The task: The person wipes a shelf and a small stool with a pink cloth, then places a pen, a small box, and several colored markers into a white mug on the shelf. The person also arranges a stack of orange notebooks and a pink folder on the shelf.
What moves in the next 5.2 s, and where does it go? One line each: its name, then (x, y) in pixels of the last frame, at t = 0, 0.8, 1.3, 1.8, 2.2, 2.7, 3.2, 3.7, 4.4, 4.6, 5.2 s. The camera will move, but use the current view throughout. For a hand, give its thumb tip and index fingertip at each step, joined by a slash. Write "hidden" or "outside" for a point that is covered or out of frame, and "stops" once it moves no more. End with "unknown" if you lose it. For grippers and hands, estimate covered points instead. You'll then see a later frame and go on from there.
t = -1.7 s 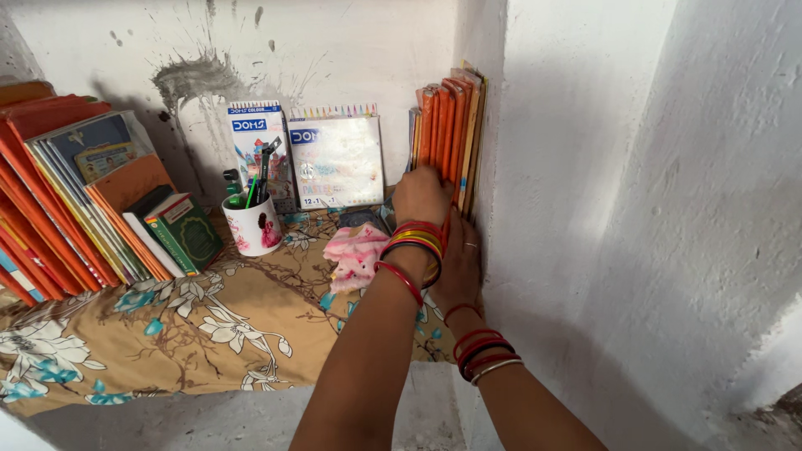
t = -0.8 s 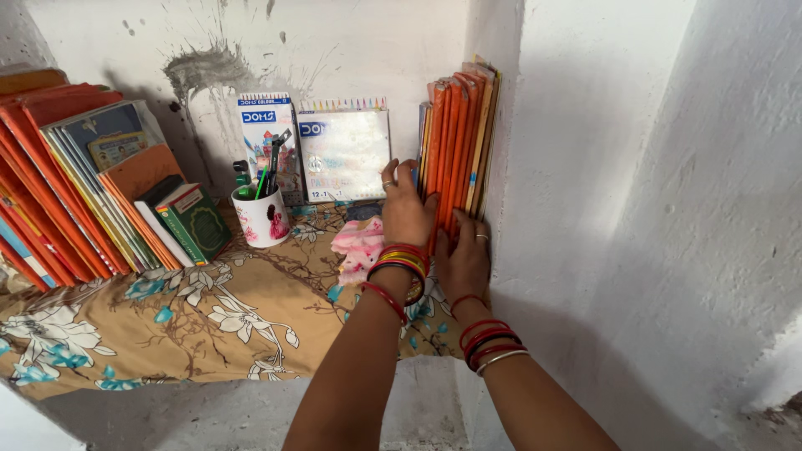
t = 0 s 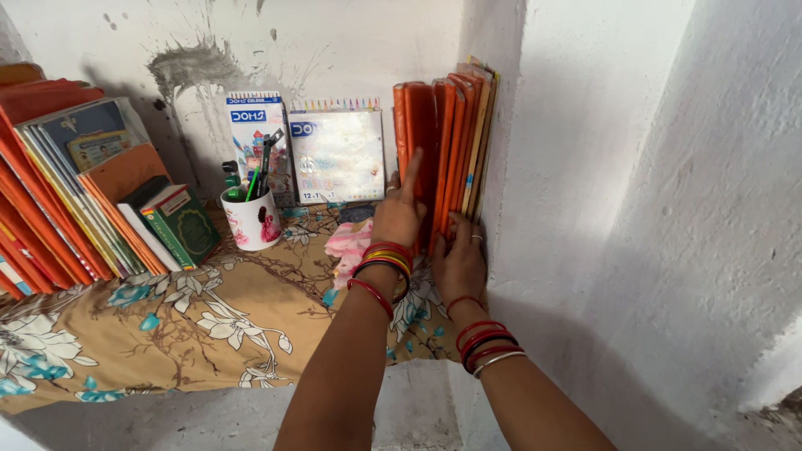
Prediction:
orange-covered notebook: (444, 157) (433, 162) (428, 167) (430, 170) (427, 180) (471, 231) (403, 188) (423, 156) (426, 155) (428, 153) (423, 165)
stack of orange notebooks: (451, 155) (454, 157) (453, 160) (453, 161) (456, 162) (442, 141) (464, 150) (460, 153) (454, 152) (453, 152) (450, 169)
left hand: (415, 208)/(412, 152) (419, 207)/(424, 177) (418, 208)/(424, 180) (416, 208)/(425, 179) (417, 210)/(425, 179) (419, 208)/(426, 178) (418, 207)/(425, 177) (419, 208)/(425, 178) (426, 201)/(424, 175) (432, 205)/(411, 160) (428, 205)/(413, 159)
right hand: (439, 235)/(452, 213) (436, 220)/(448, 219) (432, 222)/(449, 225) (436, 233)/(461, 214) (435, 245)/(461, 205) (459, 302)/(475, 278) (433, 250)/(455, 197) (426, 214)/(450, 182) (437, 225)/(436, 224) (440, 229)/(441, 230) (438, 142)/(444, 91)

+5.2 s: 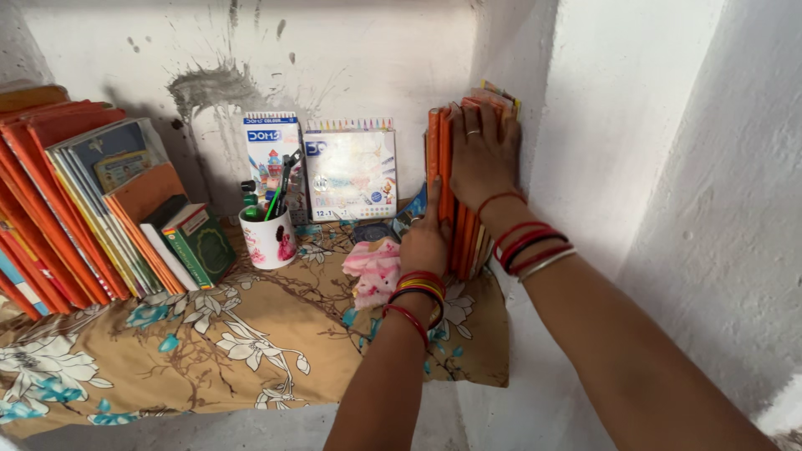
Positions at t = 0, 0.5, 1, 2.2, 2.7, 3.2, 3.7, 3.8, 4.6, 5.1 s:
pink booklet with blue back cover: (411, 210) (429, 175) (429, 186) (426, 190) (428, 179) (428, 168) (430, 169) (429, 169) (421, 166) (420, 177)
left hand: (445, 222)/(432, 178) (456, 225)/(419, 181) (450, 250)/(427, 221) (428, 255)/(427, 223) (429, 222)/(417, 207) (423, 212)/(422, 190) (429, 212)/(415, 182) (427, 212)/(417, 178) (422, 210)/(429, 183) (433, 206)/(425, 173)
right hand: (456, 162)/(462, 114) (478, 153)/(467, 111) (478, 190)/(464, 145) (445, 275)/(437, 255) (429, 280)/(432, 251) (431, 276)/(431, 253) stops

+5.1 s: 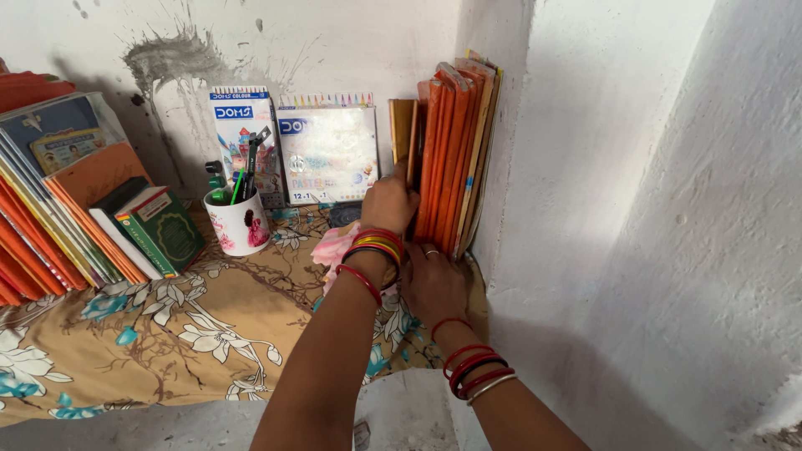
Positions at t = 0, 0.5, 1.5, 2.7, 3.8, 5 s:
pink booklet with blue back cover: (398, 160) (397, 171) (406, 155) (413, 147) (407, 158) (336, 203)
left hand: (412, 193)/(403, 157) (407, 187)/(402, 188) (427, 212)/(399, 181) (432, 203)/(408, 174) (435, 214)/(405, 189) (309, 212)/(309, 200)
right hand: (408, 263)/(409, 244) (405, 275)/(412, 244) (407, 265)/(409, 244) (410, 262)/(414, 236) (406, 267)/(429, 229) (404, 259)/(408, 226)

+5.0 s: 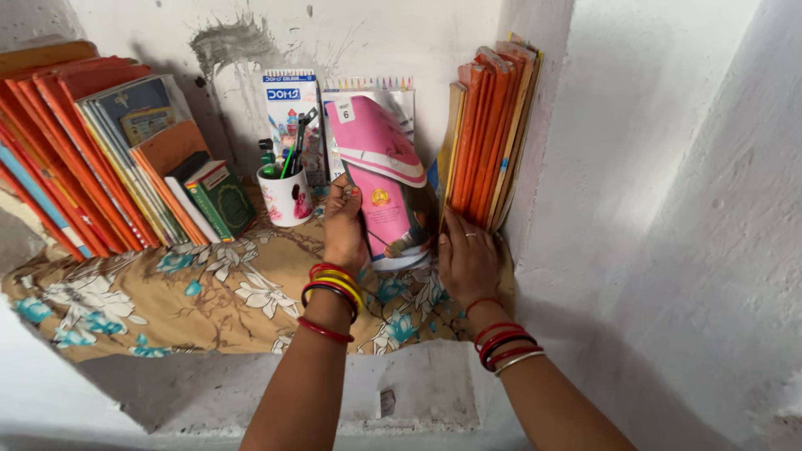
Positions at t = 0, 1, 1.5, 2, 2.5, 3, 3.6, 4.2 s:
pink booklet with blue back cover: (382, 182) (361, 227) (362, 188) (427, 105) (458, 131) (454, 134) (446, 163) (446, 163)
pink cloth: (391, 229) (391, 229) (391, 229) (391, 229) (391, 229) (391, 229) (383, 237) (327, 247)
left hand: (357, 189)/(357, 179) (304, 223)/(299, 212) (358, 189)/(359, 197) (429, 147)/(424, 118) (461, 161)/(450, 139) (456, 157)/(443, 137) (391, 239)/(391, 231) (327, 254)/(320, 239)
right hand: (442, 236)/(448, 205) (427, 241)/(422, 216) (446, 235)/(447, 196) (455, 239)/(472, 200) (447, 259)/(471, 207) (451, 253)/(470, 204) (430, 250)/(453, 205) (362, 243)/(364, 241)

